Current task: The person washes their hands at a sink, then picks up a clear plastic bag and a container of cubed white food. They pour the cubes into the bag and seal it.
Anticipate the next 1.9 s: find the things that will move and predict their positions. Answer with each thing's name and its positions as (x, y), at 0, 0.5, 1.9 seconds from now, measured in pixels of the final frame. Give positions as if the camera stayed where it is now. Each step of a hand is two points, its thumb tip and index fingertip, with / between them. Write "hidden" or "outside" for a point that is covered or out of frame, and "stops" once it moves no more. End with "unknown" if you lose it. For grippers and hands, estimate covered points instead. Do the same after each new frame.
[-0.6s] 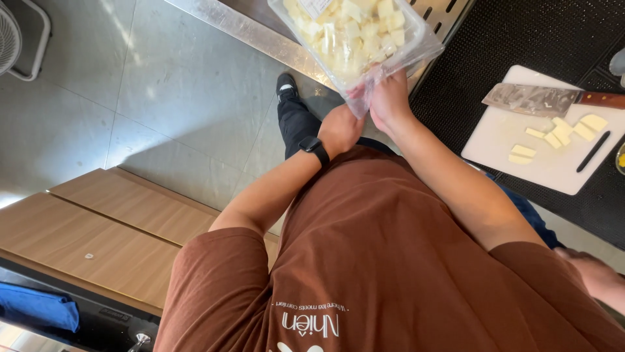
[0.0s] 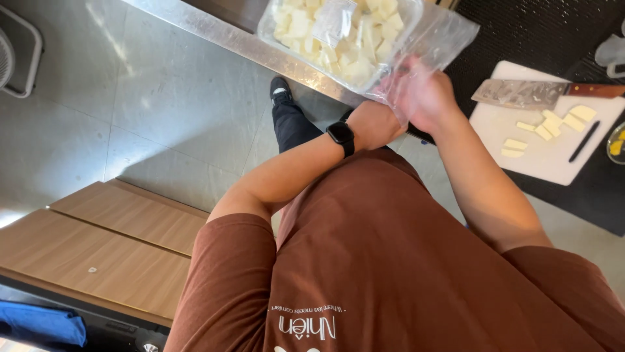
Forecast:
plastic-bagged tray of white food cubes: (344, 34) (349, 26) (254, 53)
left hand: (404, 122)/(389, 128) (384, 116)/(380, 115) (190, 103)/(223, 66)
right hand: (418, 52)/(409, 62) (440, 76)/(429, 83) (262, 75)/(251, 3)

